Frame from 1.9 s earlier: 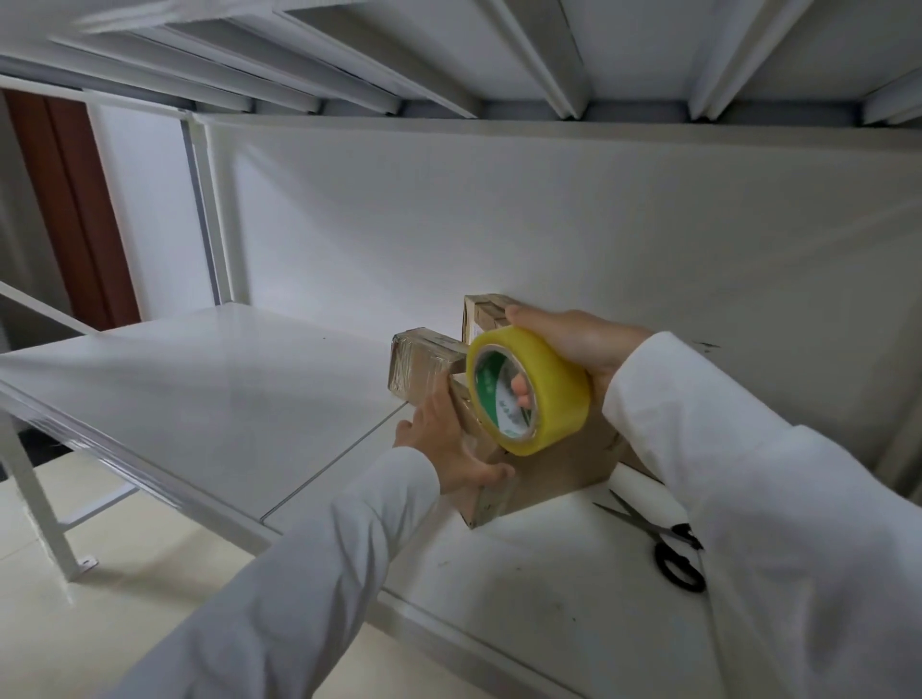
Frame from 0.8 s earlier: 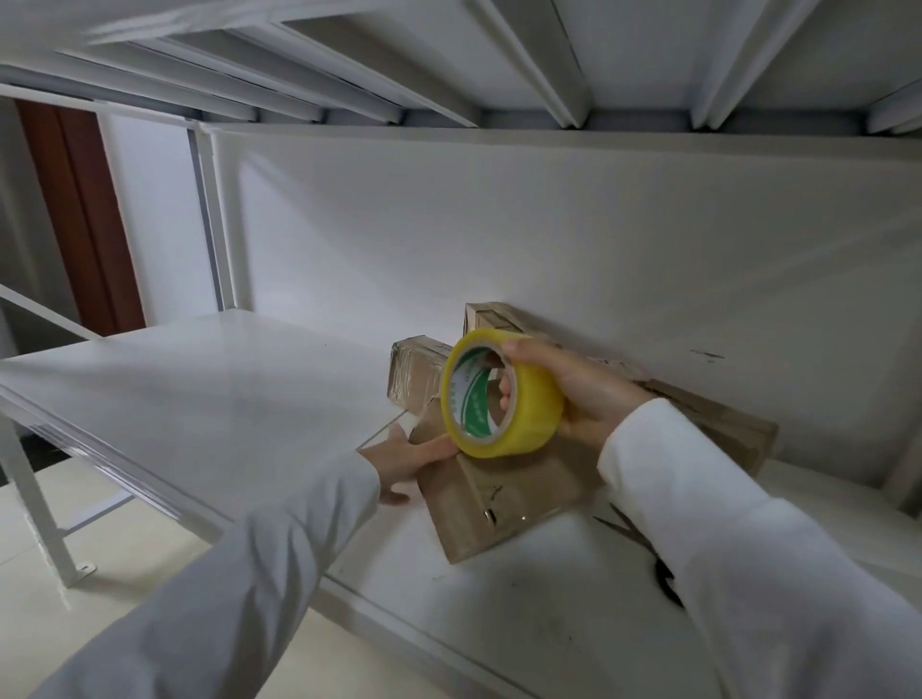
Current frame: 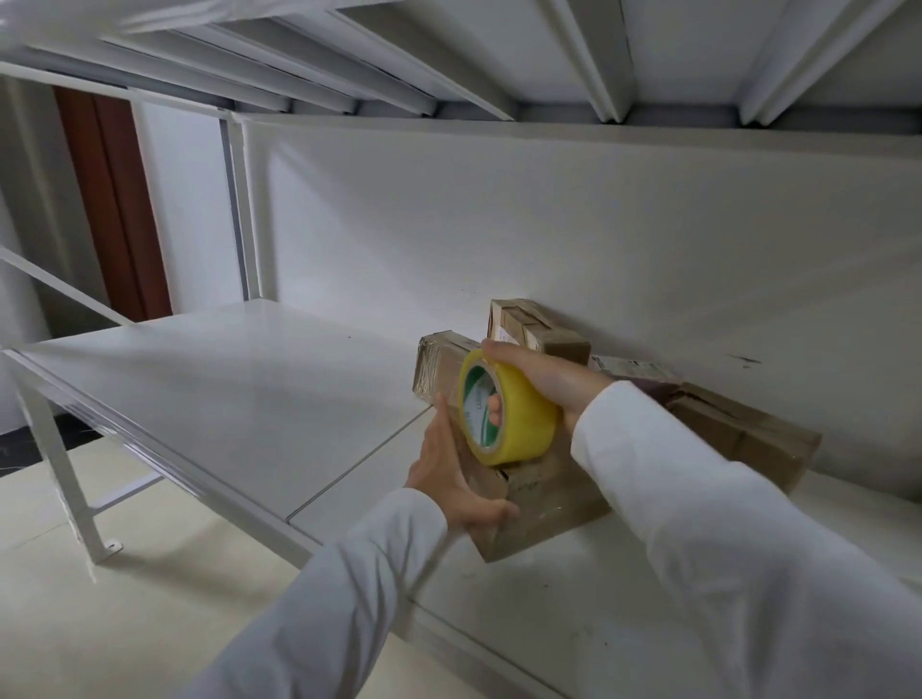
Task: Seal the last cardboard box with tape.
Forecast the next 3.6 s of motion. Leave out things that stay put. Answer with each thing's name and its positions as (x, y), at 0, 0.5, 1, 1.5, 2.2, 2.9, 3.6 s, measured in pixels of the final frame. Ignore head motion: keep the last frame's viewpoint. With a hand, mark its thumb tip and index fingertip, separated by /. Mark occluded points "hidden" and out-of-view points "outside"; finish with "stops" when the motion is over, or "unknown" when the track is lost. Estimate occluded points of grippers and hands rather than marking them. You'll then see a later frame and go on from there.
yellow tape roll: (507, 405) (578, 472) (589, 568) (584, 563) (525, 376) (571, 499) (574, 513)
large cardboard box with a hole: (533, 476) (523, 468) (544, 454) (547, 455) (532, 456) (535, 425) (542, 429)
left hand: (526, 505)/(450, 380) (528, 515)/(461, 380) (518, 507)/(450, 393) (474, 403)/(474, 392) (534, 498)/(465, 353) (516, 454)/(457, 351) (537, 384)/(504, 373)
right hand: (466, 342)/(474, 390) (519, 399)/(548, 457) (530, 487)/(559, 490) (525, 498)/(552, 500) (514, 300)/(499, 340) (518, 438)/(533, 474) (526, 443)/(541, 478)

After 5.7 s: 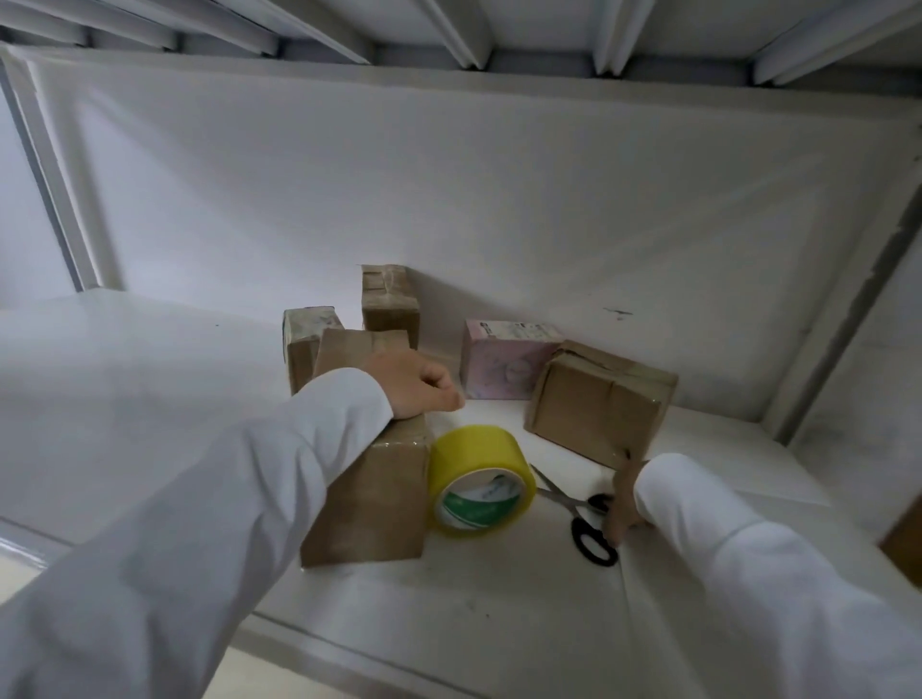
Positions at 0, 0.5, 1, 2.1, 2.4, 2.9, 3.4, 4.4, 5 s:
yellow tape roll: (480, 480) (480, 480) (480, 480) (480, 480) (480, 480) (480, 480) (480, 480) (534, 460) (551, 495)
black-handled scissors: (578, 510) (575, 497) (540, 498) (459, 514) (451, 513) (543, 518) (643, 448) (687, 567) (687, 567)
left hand: (463, 403)/(445, 412) (445, 381)/(431, 407) (442, 379)/(445, 399) (428, 359)/(441, 385) (426, 362)/(439, 388) (439, 358)/(434, 391) (455, 394)/(432, 437) (440, 358)/(435, 386) (383, 344)/(369, 346)

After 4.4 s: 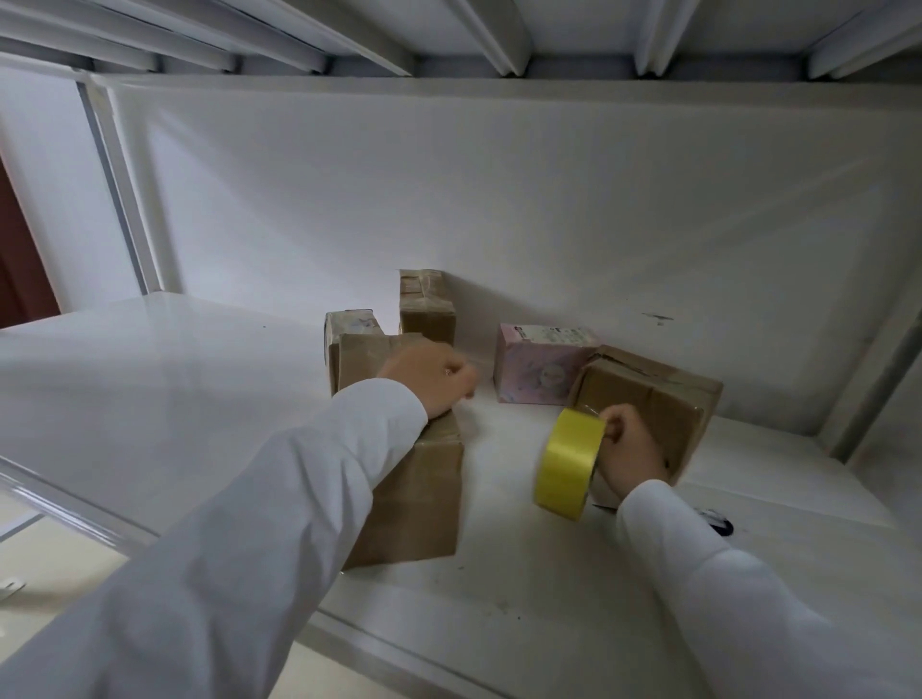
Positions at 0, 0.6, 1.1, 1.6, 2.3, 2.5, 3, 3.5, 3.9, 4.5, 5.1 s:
yellow tape roll: (569, 463) (594, 500) (625, 511) (670, 531) (669, 478) (670, 476) (645, 438) (683, 541) (700, 520) (717, 545) (620, 475)
large cardboard box with a hole: (406, 458) (412, 443) (411, 419) (428, 498) (451, 511) (451, 511) (451, 511) (451, 511) (441, 504) (419, 478) (433, 480)
left hand: (475, 360)/(470, 388) (420, 345)/(406, 347) (424, 354)/(389, 277) (469, 389)/(437, 355) (588, 410)/(570, 446) (568, 401)/(569, 417) (516, 338)/(517, 357) (525, 355)/(513, 374) (516, 479)/(482, 383) (462, 440)/(414, 377) (421, 396)/(369, 383)
right hand: (597, 437)/(594, 426) (588, 466)/(587, 432) (605, 480)/(607, 461) (610, 486)/(619, 458) (580, 423)/(602, 394) (571, 442)/(592, 387) (570, 392)/(577, 399) (569, 457)/(566, 407) (609, 407)/(594, 415) (613, 414)/(599, 422) (582, 382)/(576, 377)

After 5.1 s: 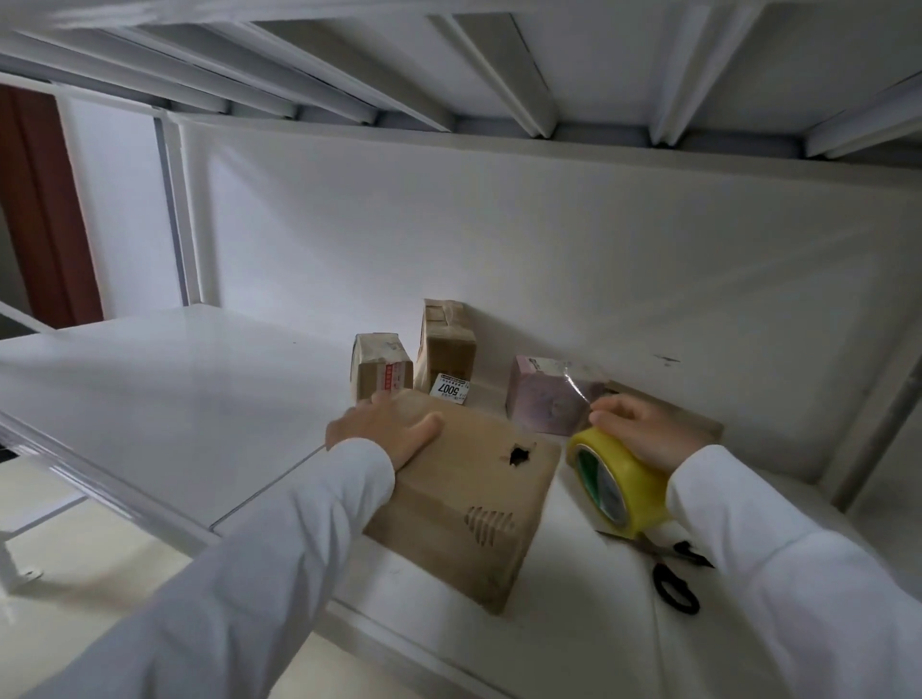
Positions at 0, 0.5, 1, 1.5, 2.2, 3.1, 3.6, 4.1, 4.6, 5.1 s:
yellow tape roll: (617, 481) (624, 500) (631, 534) (648, 542) (580, 533) (573, 549) (568, 550) (454, 367) (431, 364) (489, 476)
large cardboard box with a hole: (449, 493) (484, 541) (488, 501) (479, 512) (479, 512) (478, 506) (478, 499) (450, 461) (438, 457) (438, 433)
left hand: (444, 415)/(396, 401) (463, 428)/(407, 365) (505, 403)/(467, 385) (530, 407)/(526, 422) (427, 450)/(429, 467) (497, 471)/(488, 436) (467, 437)/(454, 412) (406, 404)/(406, 400) (446, 479)/(382, 388) (447, 464)/(379, 395)
right hand: (591, 413)/(585, 408) (577, 432)/(573, 426) (578, 473)/(571, 457) (580, 469)/(563, 458) (528, 432)/(547, 450) (525, 458)/(535, 465) (510, 469)/(523, 486) (449, 297)/(446, 335) (422, 285)/(424, 330) (461, 399)/(472, 427)

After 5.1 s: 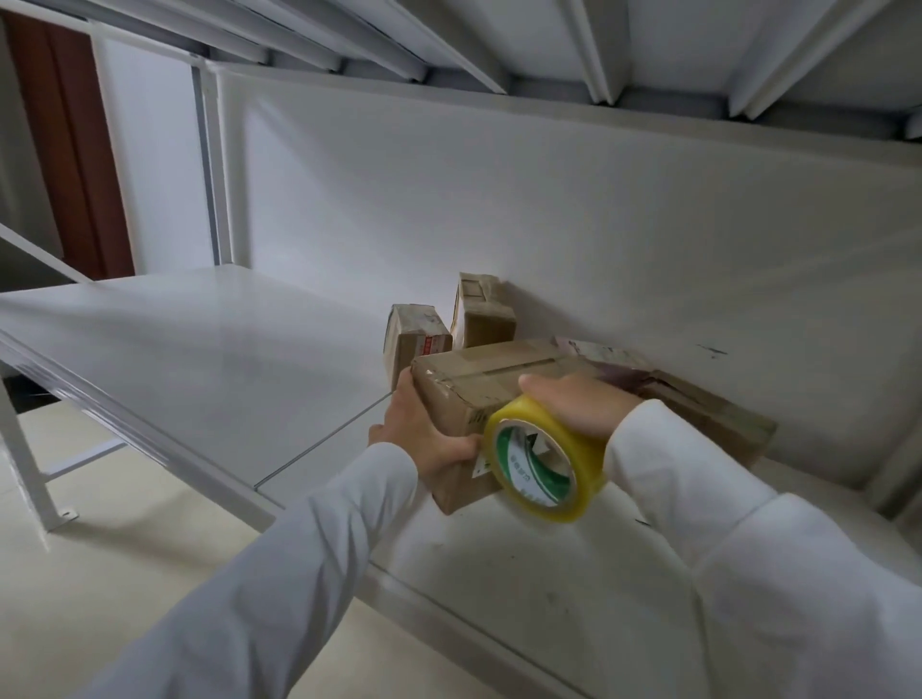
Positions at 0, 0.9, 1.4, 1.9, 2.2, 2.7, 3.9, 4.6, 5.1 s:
yellow tape roll: (542, 458) (530, 381) (531, 382) (530, 382) (526, 380) (588, 498) (567, 595) (605, 518) (574, 375)
large cardboard box with a hole: (490, 411) (557, 489) (560, 492) (560, 488) (554, 491) (554, 492) (586, 479) (568, 456) (578, 476)
left hand: (494, 442)/(423, 367) (541, 482)/(477, 382) (545, 468)/(489, 383) (523, 454)/(479, 394) (532, 457)/(479, 399) (527, 437)/(476, 397) (509, 425)/(502, 402) (480, 422)/(477, 440) (528, 525)/(506, 362)
right hand: (518, 377)/(523, 407) (512, 331)/(505, 358) (513, 357)/(508, 381) (517, 368)/(521, 381) (496, 335)/(502, 374) (534, 406)/(537, 461) (511, 502)/(526, 559) (538, 430)/(539, 484) (552, 315)/(530, 342)

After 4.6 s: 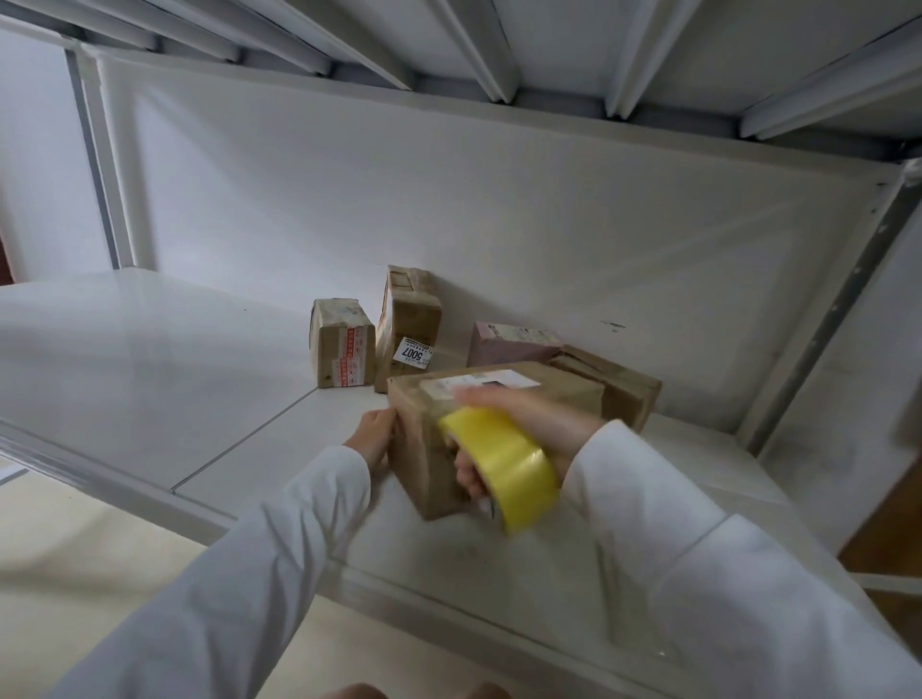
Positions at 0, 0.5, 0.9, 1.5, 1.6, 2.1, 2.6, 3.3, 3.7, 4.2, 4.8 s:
yellow tape roll: (500, 467) (469, 347) (477, 403) (501, 480) (495, 488) (487, 494) (476, 452) (472, 399) (514, 475) (471, 475) (482, 416)
large cardboard box with a hole: (483, 425) (483, 438) (455, 399) (471, 403) (471, 402) (489, 393) (464, 388) (434, 389) (447, 387) (447, 380) (417, 416)
left hand: (402, 403)/(403, 422) (443, 487)/(418, 344) (442, 434)/(402, 358) (453, 423)/(389, 369) (445, 434)/(389, 365) (478, 369)/(458, 338) (450, 389)/(430, 334) (426, 325)/(400, 336) (419, 323)/(403, 343) (434, 366)/(396, 331) (400, 373)/(372, 355)
right hand: (439, 397)/(444, 446) (446, 294)/(428, 320) (435, 345)/(433, 383) (461, 422)/(460, 470) (459, 433)/(457, 477) (452, 435)/(449, 476) (452, 434)/(458, 438) (447, 368)/(457, 383) (454, 422)/(493, 431) (428, 410)/(456, 423) (481, 378)/(471, 398)

